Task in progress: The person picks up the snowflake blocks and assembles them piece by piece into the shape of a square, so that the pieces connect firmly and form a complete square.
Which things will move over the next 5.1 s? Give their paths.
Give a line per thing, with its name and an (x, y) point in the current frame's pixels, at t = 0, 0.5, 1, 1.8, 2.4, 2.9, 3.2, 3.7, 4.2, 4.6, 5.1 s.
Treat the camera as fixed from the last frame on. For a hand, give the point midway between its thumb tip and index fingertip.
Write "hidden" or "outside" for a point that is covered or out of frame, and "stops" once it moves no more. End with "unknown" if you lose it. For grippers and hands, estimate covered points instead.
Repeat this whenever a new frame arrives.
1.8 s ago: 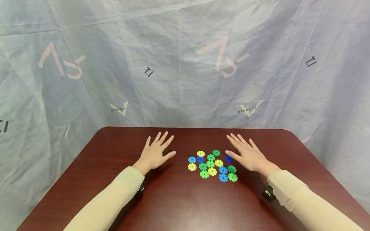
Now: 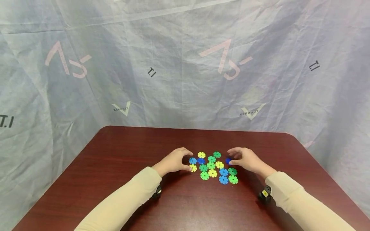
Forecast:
yellow snowflake block: (193, 168) (192, 168) (192, 169) (192, 157) (197, 152) (200, 152) (201, 153) (200, 152) (197, 152) (194, 152) (193, 152)
dark blue snowflake block: (229, 161) (229, 161) (230, 162) (227, 156) (216, 156) (209, 154) (209, 154) (206, 154) (203, 154) (201, 154) (200, 154)
left hand: (200, 161) (200, 168) (200, 168) (200, 156) (204, 150) (207, 151) stops
right hand: (235, 157) (234, 161) (237, 161) (233, 155) (223, 154) (216, 153) (215, 153) (212, 151) (211, 151) stops

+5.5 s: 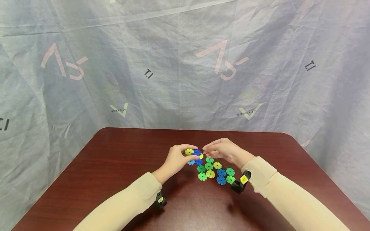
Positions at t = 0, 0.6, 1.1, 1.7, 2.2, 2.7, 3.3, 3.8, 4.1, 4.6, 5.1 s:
green snowflake block: (214, 155) (214, 155) (214, 155) (214, 155) (215, 155) (216, 154) (211, 151) (207, 154) (206, 154) stops
right hand: (211, 148) (218, 149) (219, 148) (221, 152) (222, 153) (223, 152) (218, 149) (214, 152) (213, 153) (211, 153) (210, 152)

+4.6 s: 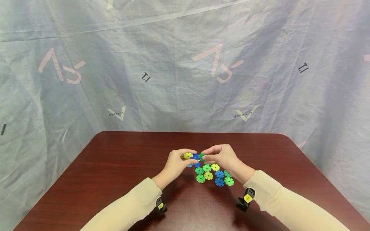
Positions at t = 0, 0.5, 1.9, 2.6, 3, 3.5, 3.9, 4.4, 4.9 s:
yellow snowflake block: (188, 156) (187, 155) (183, 153) (179, 153) stops
dark blue snowflake block: (195, 157) (194, 155) (190, 155) (186, 155) stops
green snowflake block: (202, 157) (200, 155) (196, 154) stops
right hand: (209, 154) (207, 153) (204, 153) (211, 152) (215, 153) (218, 157) (220, 160) (220, 164) (221, 165)

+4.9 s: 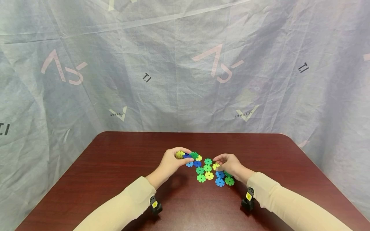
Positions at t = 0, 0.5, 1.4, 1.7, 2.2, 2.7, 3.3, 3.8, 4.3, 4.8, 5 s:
yellow snowflake block: (216, 167) (218, 166) (210, 160) (208, 158) (204, 159) (203, 159) stops
right hand: (221, 165) (224, 161) (217, 156) (216, 156) (213, 156) (212, 156) (213, 157) (217, 156) (221, 163) (224, 171) (225, 172)

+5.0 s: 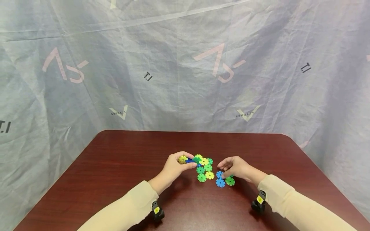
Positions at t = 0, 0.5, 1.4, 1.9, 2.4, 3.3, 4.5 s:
light blue snowflake block: (220, 175) (219, 173) (219, 170) (217, 160) (214, 158) (212, 158) (210, 156)
right hand: (226, 172) (226, 172) (227, 170) (225, 160) (221, 157) (220, 157) (217, 157)

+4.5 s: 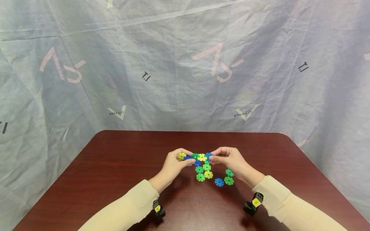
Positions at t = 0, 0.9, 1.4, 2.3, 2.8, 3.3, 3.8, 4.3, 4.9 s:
yellow snowflake block: (182, 156) (181, 160) (185, 167) (192, 182) (192, 182) (191, 181) (191, 182) (191, 186) (193, 181)
dark blue snowflake block: (188, 157) (187, 160) (187, 163) (194, 176) (192, 176) (192, 176) (192, 177) (192, 180) (193, 177)
green snowflake block: (195, 156) (194, 158) (192, 162) (194, 171) stops
yellow snowflake block: (202, 157) (200, 157) (199, 160) (195, 167) stops
light blue snowflake block: (209, 156) (207, 155) (204, 157) (196, 160) (193, 160) stops
right hand: (216, 156) (214, 155) (212, 157) (212, 158) (220, 157) (229, 163) (233, 169) (234, 172) (232, 169)

